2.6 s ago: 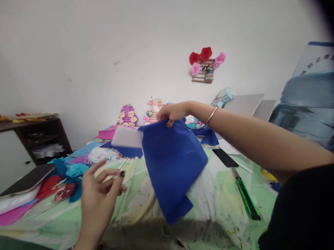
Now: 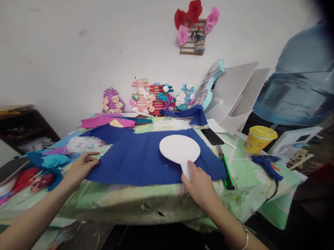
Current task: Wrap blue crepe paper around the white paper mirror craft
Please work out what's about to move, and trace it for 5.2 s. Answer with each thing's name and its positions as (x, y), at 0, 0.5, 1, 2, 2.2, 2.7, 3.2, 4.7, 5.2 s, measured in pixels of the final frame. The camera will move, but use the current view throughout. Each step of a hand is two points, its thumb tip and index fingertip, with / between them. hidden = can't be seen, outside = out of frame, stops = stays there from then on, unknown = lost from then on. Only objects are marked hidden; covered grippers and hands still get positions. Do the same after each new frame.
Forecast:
blue crepe paper sheet: (149, 157) (155, 157) (158, 151) (161, 156) (161, 156) (158, 159) (156, 161) hidden (179, 152)
white paper hand mirror craft: (180, 151) (180, 150) (195, 140) (199, 139) (213, 128) (253, 124) (220, 123) (175, 153) (181, 171)
left hand: (102, 160)/(100, 153) (158, 155)/(159, 154) (170, 173)/(173, 156) (176, 245)/(200, 249) (152, 172)/(158, 167) unknown
right hand: (185, 174)/(188, 163) (189, 174)/(194, 159) (205, 159)/(208, 155) (209, 159)/(211, 155) (219, 153)/(221, 149) (248, 159)/(257, 156) (230, 153)/(233, 147) (182, 181)/(183, 169) (184, 183)/(184, 170)

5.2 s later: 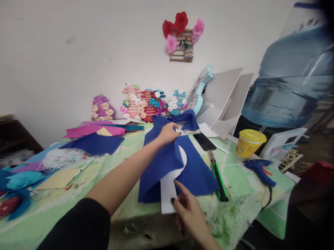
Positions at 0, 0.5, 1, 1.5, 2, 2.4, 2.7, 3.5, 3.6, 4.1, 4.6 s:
blue crepe paper sheet: (167, 161) (171, 159) (173, 170) (171, 167) (168, 167) (167, 166) (162, 161) (158, 159) stops
white paper hand mirror craft: (171, 182) (169, 202) (168, 203) (168, 203) (171, 202) (170, 203) (165, 194) (165, 186) stops
left hand: (178, 134)/(177, 130) (192, 156)/(192, 151) (185, 157)/(190, 152) (158, 155)/(159, 150) (150, 148)/(146, 141) (152, 148)/(147, 143) (146, 145)/(140, 138) (136, 145)/(134, 143) (133, 145)/(134, 147) (134, 148)/(136, 153) (132, 148)/(135, 154)
right hand: (172, 198)/(173, 182) (180, 196)/(175, 199) (190, 165)/(190, 160) (191, 168)/(189, 160) (190, 167)/(189, 160) (189, 167)/(188, 161) (182, 161)/(179, 156) (180, 162)/(176, 159) stops

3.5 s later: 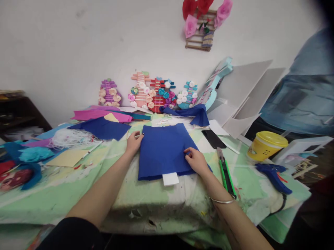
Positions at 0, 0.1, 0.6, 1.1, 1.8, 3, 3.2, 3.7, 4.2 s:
blue crepe paper sheet: (166, 151) (166, 150) (164, 151) (165, 151) (166, 151) (169, 153) (169, 153) (177, 137) (183, 111)
white paper hand mirror craft: (170, 178) (170, 179) (171, 179) (171, 178) (171, 179) (180, 180) (180, 180) (197, 149) hidden
left hand: (143, 134)/(141, 133) (141, 134)/(141, 136) (142, 138)/(143, 143) (141, 137)/(143, 143) (144, 141)/(143, 140) (148, 143)/(143, 138) (148, 142)/(143, 138) (150, 143)/(147, 138) (151, 124)/(142, 100)

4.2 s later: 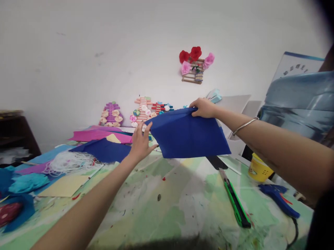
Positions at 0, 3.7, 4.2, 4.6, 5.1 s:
blue crepe paper sheet: (188, 134) (164, 154) stops
left hand: (158, 145)/(151, 125) (144, 195)/(146, 165) (144, 195)/(146, 167) (145, 195)/(144, 168) (141, 194)/(141, 168)

